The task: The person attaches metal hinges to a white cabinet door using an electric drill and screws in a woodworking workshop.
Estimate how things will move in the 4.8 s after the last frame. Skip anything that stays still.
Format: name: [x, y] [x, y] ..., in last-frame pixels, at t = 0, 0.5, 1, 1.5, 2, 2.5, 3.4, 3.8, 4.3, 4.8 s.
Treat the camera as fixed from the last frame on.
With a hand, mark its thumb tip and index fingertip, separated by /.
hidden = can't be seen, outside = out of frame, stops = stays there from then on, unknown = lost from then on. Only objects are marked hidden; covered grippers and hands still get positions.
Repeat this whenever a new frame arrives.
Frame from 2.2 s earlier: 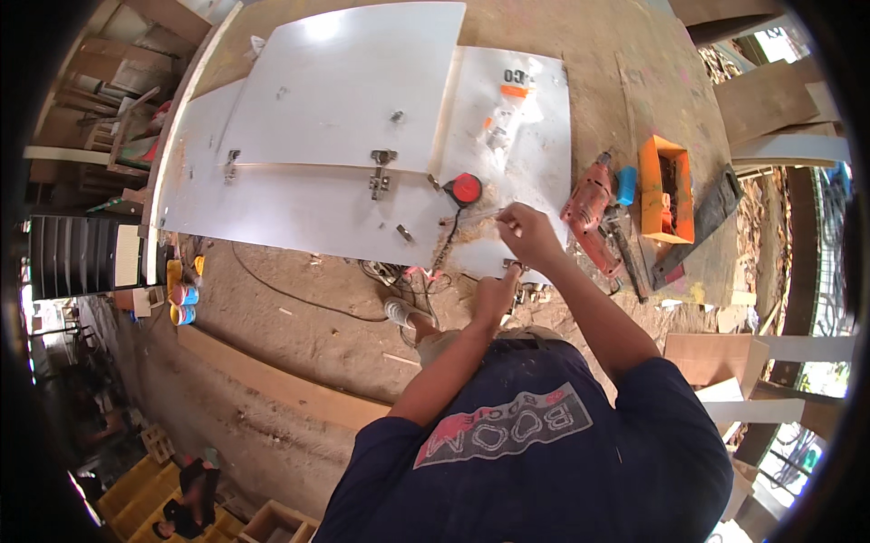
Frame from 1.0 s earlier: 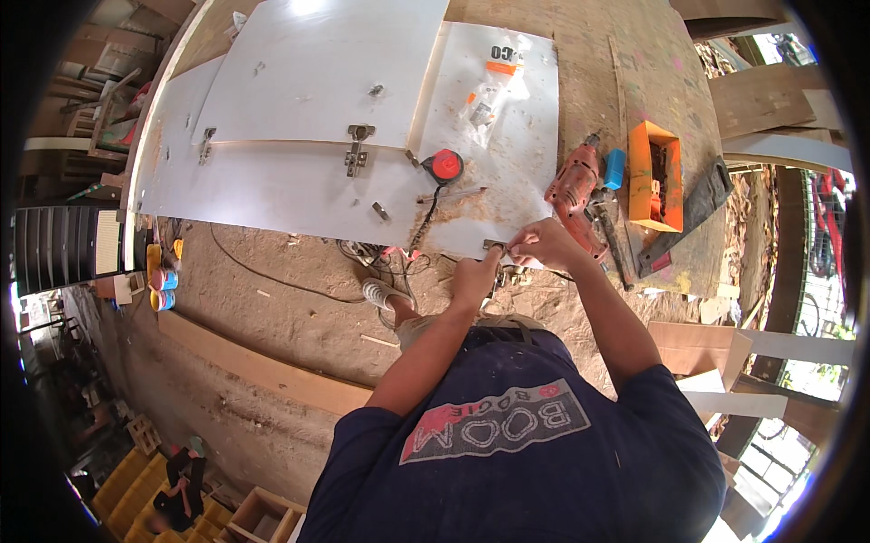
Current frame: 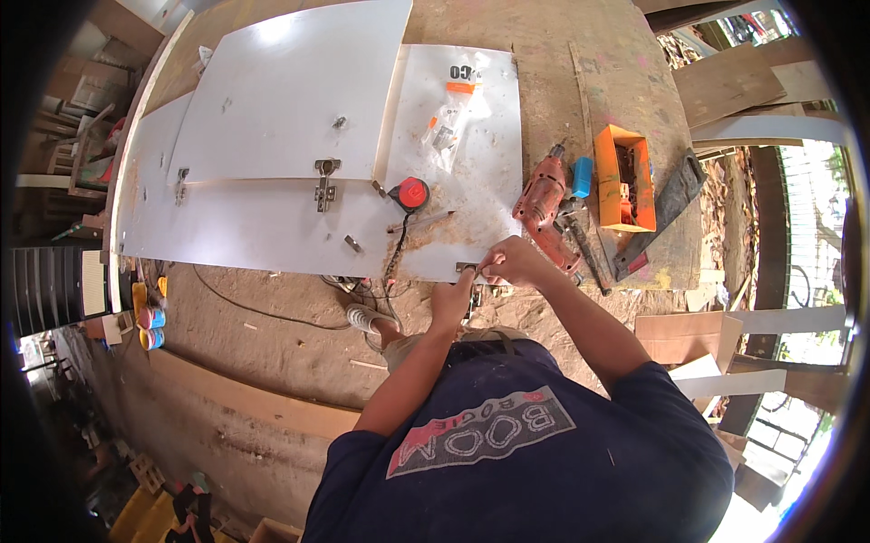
red electric drill: [542, 194] [542, 194] [542, 194] [542, 194] [542, 194] [542, 194] [577, 252] [549, 303] stops
right hand: [488, 270]/[487, 270] [489, 269]/[487, 269] [491, 267]/[488, 266] [489, 269]/[488, 269] [488, 270]/[486, 270] [487, 270]/[488, 267] [602, 304]/[598, 252] [598, 350]/[579, 296] [591, 342]/[573, 293] [588, 340]/[571, 295]

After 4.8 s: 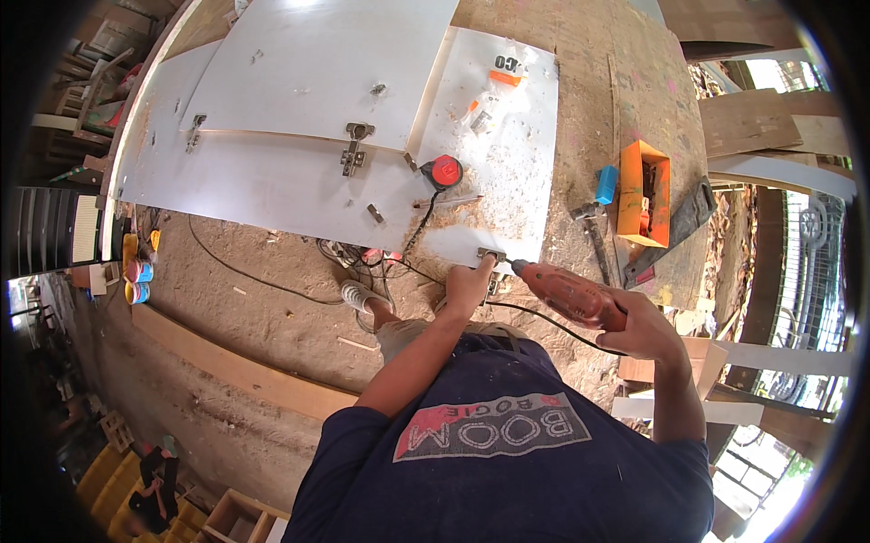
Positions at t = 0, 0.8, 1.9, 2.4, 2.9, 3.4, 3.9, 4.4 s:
red electric drill: [570, 296] [568, 287] [567, 284] [566, 282] [566, 281] [563, 277] [558, 271] [555, 274]
right hand: [603, 340]/[590, 295] [610, 329]/[591, 281] [610, 319]/[589, 279] [610, 318]/[585, 273] [612, 317]/[587, 271] [605, 308]/[594, 281] [601, 302]/[588, 274] [595, 301]/[584, 273]

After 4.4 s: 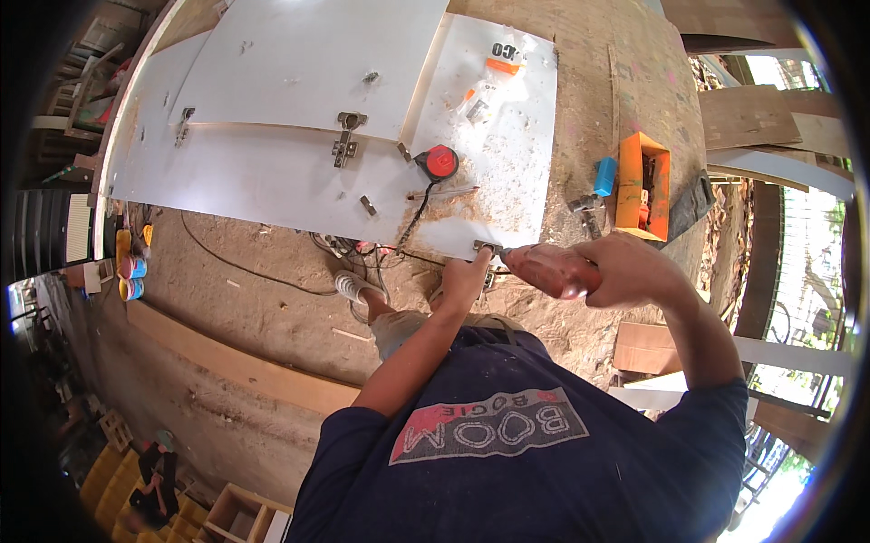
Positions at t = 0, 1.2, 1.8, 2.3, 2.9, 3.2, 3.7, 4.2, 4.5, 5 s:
red electric drill: [553, 269] [602, 276] [558, 322] [539, 345] [556, 304] [551, 284] [542, 266] [546, 250] stops
left hand: [486, 251]/[478, 263] [345, 196]/[341, 190] [392, 245]/[394, 242] [419, 282]/[431, 285] [468, 251]/[477, 253] [473, 253]/[479, 251] [474, 254]/[481, 253] [546, 248]/[552, 213] [542, 242]/[551, 209] [535, 245]/[543, 207]
right hand: [594, 297]/[583, 268] [602, 334]/[604, 320] [577, 365]/[567, 336] [567, 383]/[547, 338] [579, 347]/[568, 301] [581, 326]/[572, 292] [578, 296]/[576, 274] [555, 272]/[567, 254] [549, 268]/[556, 246] [553, 269]/[547, 243]

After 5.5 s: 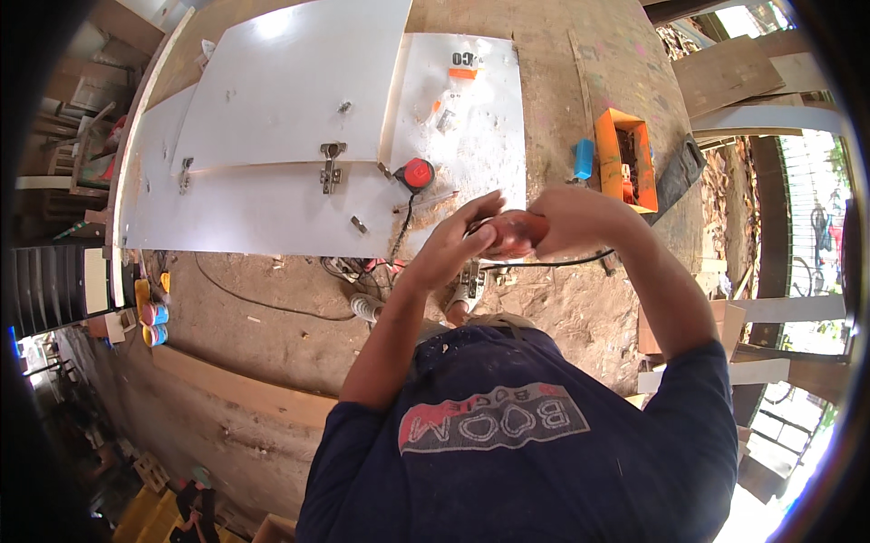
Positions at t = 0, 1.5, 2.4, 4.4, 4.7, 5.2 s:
red electric drill: [511, 233] [567, 187] [551, 172] stops
left hand: [491, 228]/[494, 198] [456, 279]/[451, 265] [311, 232]/[278, 195] [216, 191]/[230, 186] [224, 190]/[234, 192] [244, 224]/[262, 227]
right hand: [545, 256]/[546, 239] [560, 221]/[587, 192] [482, 209]/[509, 180] [235, 150]/[240, 145] [214, 199]/[219, 192] [238, 238]/[239, 233]

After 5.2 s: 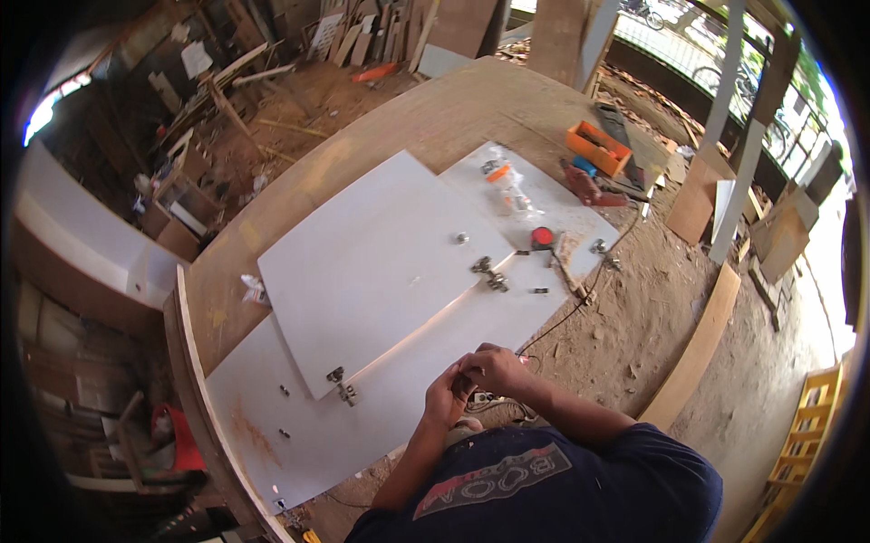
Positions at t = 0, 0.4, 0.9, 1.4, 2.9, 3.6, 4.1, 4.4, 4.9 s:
red electric drill: [580, 182] [580, 182] [580, 182] [580, 182] [606, 186] [625, 287] [651, 359] [660, 457] outside
black power cord: [571, 310] [571, 310] [571, 310] [571, 310] [571, 310] [571, 310] [569, 342] [567, 349] [621, 369]
left hand: [455, 368]/[472, 357] [567, 372]/[576, 359] [643, 340]/[644, 334] [670, 261]/[671, 265] [612, 274]/[628, 269] [596, 299]/[610, 276] [638, 386]/[658, 331] [654, 497]/[670, 429] outside
right hand: [470, 371]/[467, 368] [588, 372]/[585, 366] [661, 341]/[659, 334] [686, 257]/[684, 252] [639, 207]/[638, 202] [665, 285]/[653, 272] [655, 315]/[653, 311] [637, 341]/[635, 337] [636, 347]/[639, 365]

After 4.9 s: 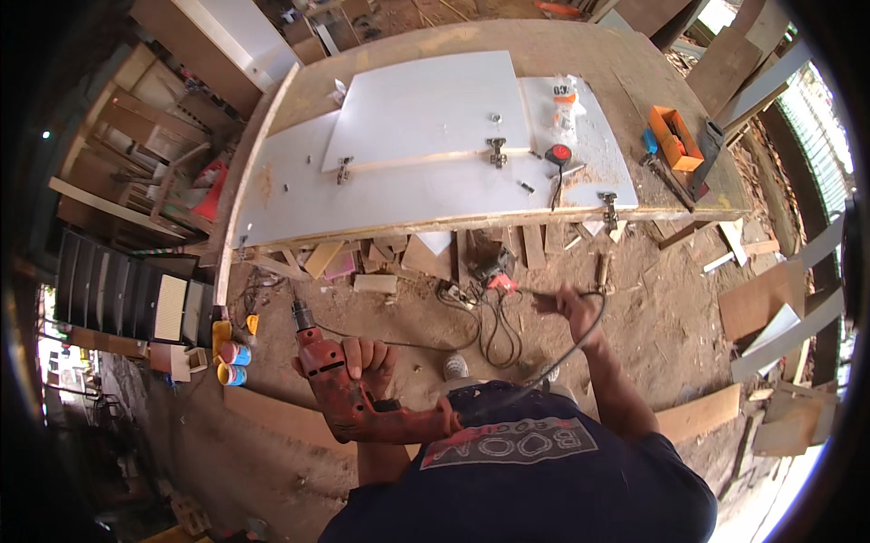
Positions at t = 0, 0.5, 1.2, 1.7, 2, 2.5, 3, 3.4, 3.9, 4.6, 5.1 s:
red electric drill: [334, 384] [324, 332] [195, 359] [150, 386] [222, 360] [288, 336] [228, 337] [228, 354] [265, 351] [322, 343] [347, 315]
black power cord: [571, 350] [363, 303] [318, 334] [329, 354] [363, 336] [335, 302] [354, 329] [370, 351] [413, 349] [451, 335] [466, 354]
left hand: [292, 360]/[353, 374] [292, 306]/[336, 311] [164, 331]/[198, 347] [129, 373]/[136, 354] [188, 352]/[216, 334] [252, 314]/[310, 324] [198, 304]/[239, 319] [206, 319]/[244, 348] [243, 309]/[292, 349] [288, 292]/[359, 348] [313, 258]/[381, 318]
right hand: [570, 282]/[563, 307] [420, 293]/[395, 329] [352, 353]/[340, 330] [429, 339]/[430, 333] [420, 310]/[432, 316] [353, 336]/[362, 327] [437, 336]/[451, 346] [479, 378]/[481, 372] [497, 365]/[493, 370] [503, 340]/[505, 350] [532, 309]/[537, 322]

